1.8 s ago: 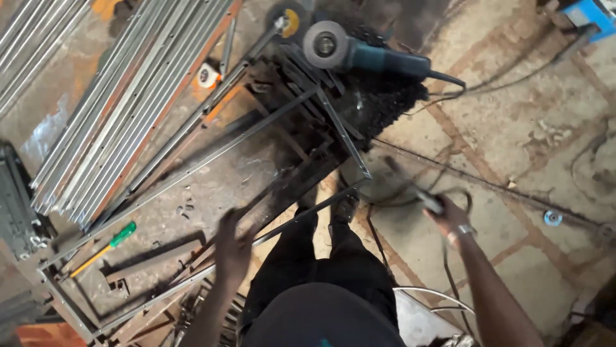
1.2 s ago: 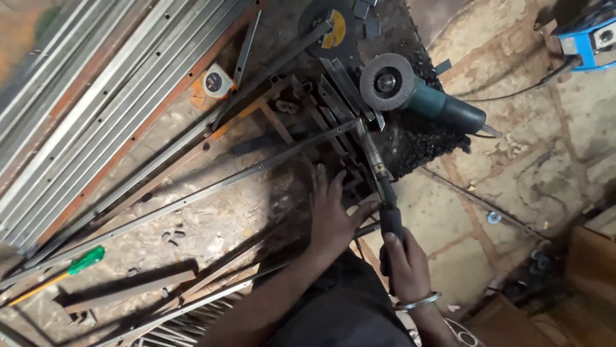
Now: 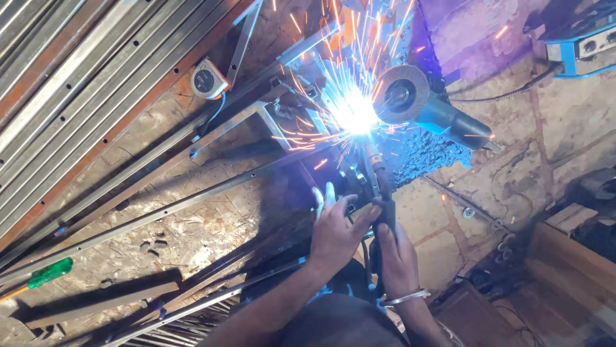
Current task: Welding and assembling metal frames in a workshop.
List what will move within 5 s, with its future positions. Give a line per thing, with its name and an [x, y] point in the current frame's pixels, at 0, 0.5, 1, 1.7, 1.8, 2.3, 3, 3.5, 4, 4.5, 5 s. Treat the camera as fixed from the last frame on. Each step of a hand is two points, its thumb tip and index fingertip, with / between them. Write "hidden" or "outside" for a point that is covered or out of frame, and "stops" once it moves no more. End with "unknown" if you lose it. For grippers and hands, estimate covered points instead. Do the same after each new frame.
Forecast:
black MIG welding torch: [385, 196] [385, 192] [382, 193] [381, 193] [380, 194] [381, 194] [382, 196] [385, 199] [417, 250] [388, 246] [389, 245]
left hand: [378, 212]/[355, 199] [377, 211]/[352, 198] [374, 209]/[349, 198] [371, 210]/[349, 193] [371, 209]/[347, 195] [374, 210]/[349, 200] [373, 213]/[350, 199] [374, 216]/[348, 198] [390, 257]/[364, 228] [392, 268]/[362, 228] [401, 268]/[366, 229]
right hand: [384, 224]/[373, 221] [383, 222]/[373, 227] [382, 221]/[370, 227] [381, 223]/[372, 230] [380, 223]/[371, 230] [381, 222]/[369, 225] [382, 224]/[372, 234] [383, 228]/[374, 234] [415, 275]/[394, 270] [390, 271]/[373, 272] [389, 272]/[374, 270]

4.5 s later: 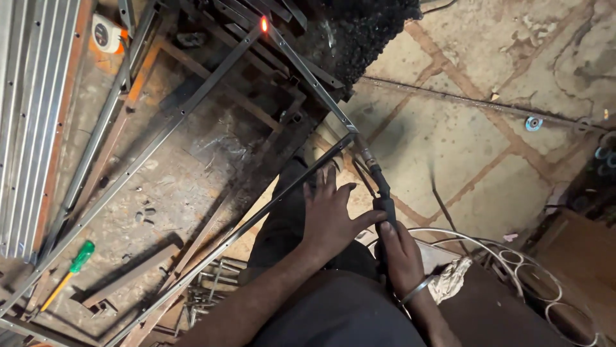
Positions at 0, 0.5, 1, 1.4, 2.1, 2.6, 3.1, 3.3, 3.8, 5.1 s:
black MIG welding torch: [383, 198] [385, 196] [385, 198] [386, 198] [386, 199] [388, 199] [390, 198] [390, 198] [386, 199] [350, 176]
left hand: [383, 219]/[350, 186] [386, 216]/[354, 187] [385, 218]/[355, 188] [385, 219]/[355, 190] [387, 219]/[356, 190] [385, 219]/[358, 190] [387, 220]/[359, 192] [389, 219]/[360, 190] [385, 219]/[356, 191] [323, 222]/[309, 196]
right hand: [388, 223]/[375, 228] [388, 223]/[378, 226] [389, 225]/[378, 231] [391, 224]/[380, 229] [390, 225]/[379, 226] [389, 224]/[379, 228] [390, 225]/[379, 229] [392, 224]/[379, 226] [388, 225]/[377, 220] [359, 209]/[357, 209]

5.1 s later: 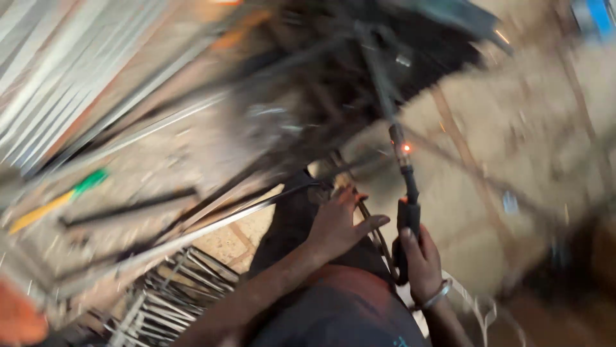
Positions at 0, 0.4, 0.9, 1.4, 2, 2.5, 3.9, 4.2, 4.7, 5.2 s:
black MIG welding torch: [410, 199] [240, 211] [113, 276] [96, 286] [94, 283] [90, 285] [93, 283] [93, 283] [83, 290] [86, 283]
left hand: [385, 223]/[363, 198] [171, 260]/[182, 243] [84, 283]/[109, 265] [91, 293]/[134, 263] [78, 300]/[115, 272] [85, 293]/[122, 268] [82, 296]/[112, 274] [78, 300]/[109, 277] [79, 297]/[119, 268] [73, 300]/[108, 277]
right hand: [408, 228]/[399, 227] [254, 239]/[260, 238] [124, 297]/[142, 292] [95, 308]/[119, 294] [91, 306]/[117, 289] [88, 306]/[112, 291] [92, 304]/[118, 295] [87, 307]/[114, 285] [79, 312]/[106, 298] [83, 306]/[112, 291]

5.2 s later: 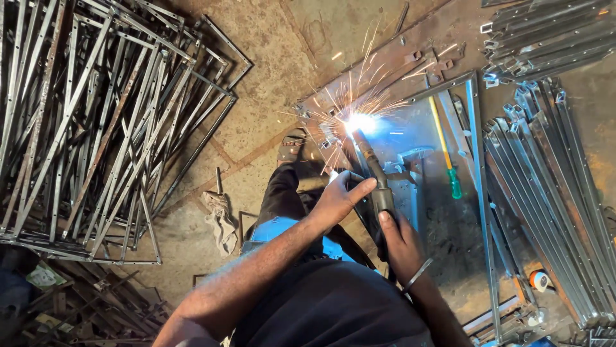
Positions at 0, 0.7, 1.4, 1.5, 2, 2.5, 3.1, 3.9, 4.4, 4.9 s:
black MIG welding torch: [382, 187] [404, 190] [453, 172] [449, 168] [442, 166] [443, 168] stops
left hand: [373, 183]/[366, 185] [374, 178]/[346, 164] [430, 167]/[397, 150] [431, 166]/[398, 154] [435, 162]/[401, 160] [432, 167]/[401, 160] stops
right hand: [385, 213]/[381, 219] [403, 217]/[399, 213] [453, 194]/[429, 191] [448, 191]/[426, 189] [442, 186]/[421, 192] [440, 188]/[423, 194] [439, 189]/[422, 196] stops

